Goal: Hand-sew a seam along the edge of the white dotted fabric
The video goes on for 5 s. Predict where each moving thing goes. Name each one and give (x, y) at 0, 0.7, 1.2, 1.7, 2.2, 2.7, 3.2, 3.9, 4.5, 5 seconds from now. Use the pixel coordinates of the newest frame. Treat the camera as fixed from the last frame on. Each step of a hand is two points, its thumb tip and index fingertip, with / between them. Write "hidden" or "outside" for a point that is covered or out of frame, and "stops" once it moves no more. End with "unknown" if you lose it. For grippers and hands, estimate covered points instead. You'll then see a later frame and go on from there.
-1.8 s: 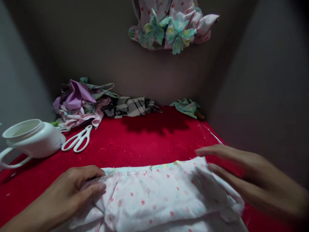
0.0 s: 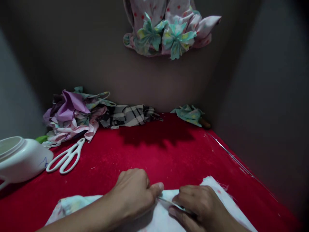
white fabric with pink dots: (157, 216) (148, 217) (155, 222) (151, 226) outside (139, 215) (135, 220) (139, 226) stops
sewing needle with thread: (152, 196) (152, 196) (154, 192) (156, 187) (150, 187) (150, 188) (149, 188) (149, 189) hidden hidden
left hand: (158, 184)/(143, 200) (140, 170)/(140, 179) (152, 199)/(154, 204) (158, 189)/(153, 190) (150, 182)/(150, 182) (144, 173)/(144, 175) (147, 170)/(143, 175) (148, 171)/(145, 179) (147, 172)/(146, 179) (150, 175)/(149, 180)
right hand: (174, 208)/(181, 219) (171, 211)/(184, 223) (174, 212)/(183, 221) (173, 211)/(181, 222) (163, 176)/(163, 168) (144, 180)/(145, 185) (144, 183)/(147, 188) (148, 182)/(151, 188) (148, 187)/(152, 193) (151, 197)/(154, 189)

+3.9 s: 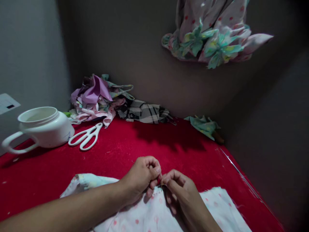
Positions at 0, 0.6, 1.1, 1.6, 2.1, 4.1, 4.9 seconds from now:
white fabric with pink dots: (152, 213) (152, 213) (154, 215) (152, 218) (149, 218) (149, 219) (171, 224)
sewing needle with thread: (161, 184) hidden hidden hidden (158, 166) (164, 180) (172, 177)
left hand: (165, 167)/(161, 173) (162, 168)/(161, 174) (166, 171)/(164, 175) (160, 171)/(160, 174) (158, 172)/(157, 175) unknown
right hand: (162, 177)/(164, 183) (162, 181)/(165, 188) (166, 191)/(169, 184) (157, 195)/(158, 191) (155, 193)/(152, 195) (207, 202)/(204, 198) (183, 204)/(178, 207)

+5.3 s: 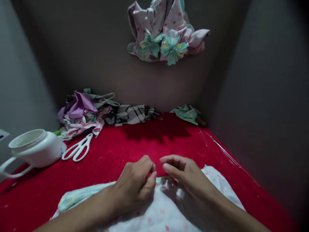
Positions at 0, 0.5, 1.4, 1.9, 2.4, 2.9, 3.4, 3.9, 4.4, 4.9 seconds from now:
white fabric with pink dots: (155, 208) (152, 216) (152, 207) (150, 202) (147, 199) (148, 203) stops
sewing needle with thread: hidden hidden (147, 162) (149, 175) (146, 182) (143, 173) (149, 187) stops
left hand: (153, 174)/(153, 177) (150, 175)/(150, 182) (146, 170)/(146, 175) (143, 178)/(146, 187) (140, 180)/(142, 189) (138, 175)/(139, 186) (134, 197)/(140, 203) (135, 195)/(143, 198) (139, 188)/(146, 198) (143, 184)/(151, 194)
right hand: (161, 166)/(159, 165) (153, 169)/(155, 176) (162, 190)/(160, 180) (159, 184)/(165, 191) (158, 184)/(161, 191) (158, 183)/(159, 189) (158, 185)/(157, 190) (159, 185)/(157, 190) (160, 182)/(157, 187) (159, 181)/(157, 186)

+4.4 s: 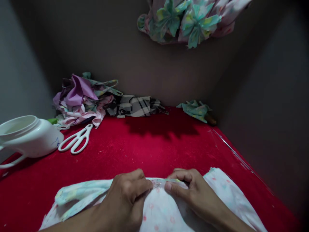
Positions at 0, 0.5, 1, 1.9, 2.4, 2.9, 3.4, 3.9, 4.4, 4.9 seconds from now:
white fabric with pink dots: (157, 208) (156, 208) (157, 208) (160, 209) (159, 209) (160, 210) (169, 211) (162, 212) (163, 210) (163, 209)
sewing needle with thread: (156, 186) (156, 188) (157, 186) (160, 184) (158, 184) (161, 183) (161, 174) (162, 164) (162, 181) (161, 181)
left hand: (145, 190)/(152, 202) (150, 187)/(158, 198) (151, 187)/(161, 195) (152, 189)/(158, 199) (155, 186)/(161, 192) (157, 183)/(163, 179) (163, 182)/(168, 187) (162, 167)/(164, 169) (153, 182)/(154, 195) (151, 186)/(151, 196)
right hand: (169, 185)/(166, 190) (168, 184)/(165, 189) (168, 184)/(165, 189) (170, 184)/(167, 186) (169, 182)/(166, 185) (168, 185)/(165, 187) (170, 184)/(168, 186) (169, 182)/(168, 186) (170, 183)/(171, 187) (171, 182)/(172, 186)

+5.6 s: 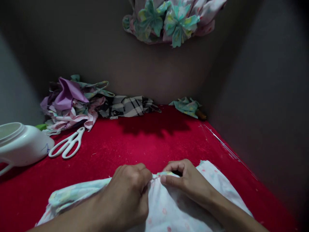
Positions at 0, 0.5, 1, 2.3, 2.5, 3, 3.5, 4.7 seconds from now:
left hand: (145, 184)/(145, 193) (145, 180)/(152, 186) (146, 178)/(153, 186) (154, 169)/(160, 168) (158, 176)/(164, 183) (158, 164)/(159, 172) (156, 160)/(157, 168) (149, 172)/(153, 179)

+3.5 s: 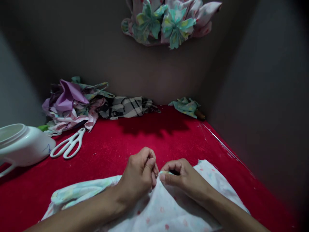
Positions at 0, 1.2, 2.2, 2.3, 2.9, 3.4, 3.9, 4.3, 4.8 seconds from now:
white fabric with pink dots: (154, 206) (155, 201) stops
sewing needle with thread: hidden (152, 173) (156, 174) stops
left hand: (155, 160)/(156, 167) (148, 170)/(152, 178) (147, 179)/(150, 191) (147, 180)/(150, 192) (145, 184)/(153, 194) (150, 177)/(157, 188) (153, 177)/(160, 185) (155, 178)/(163, 183) (152, 176)/(160, 185)
right hand: (161, 176)/(162, 182) (164, 174)/(166, 177) (166, 172)/(168, 177) (166, 172)/(167, 177) (166, 173)/(166, 176) (165, 172)/(165, 176) (165, 171)/(166, 174) (164, 173)/(163, 176) (165, 170)/(166, 174)

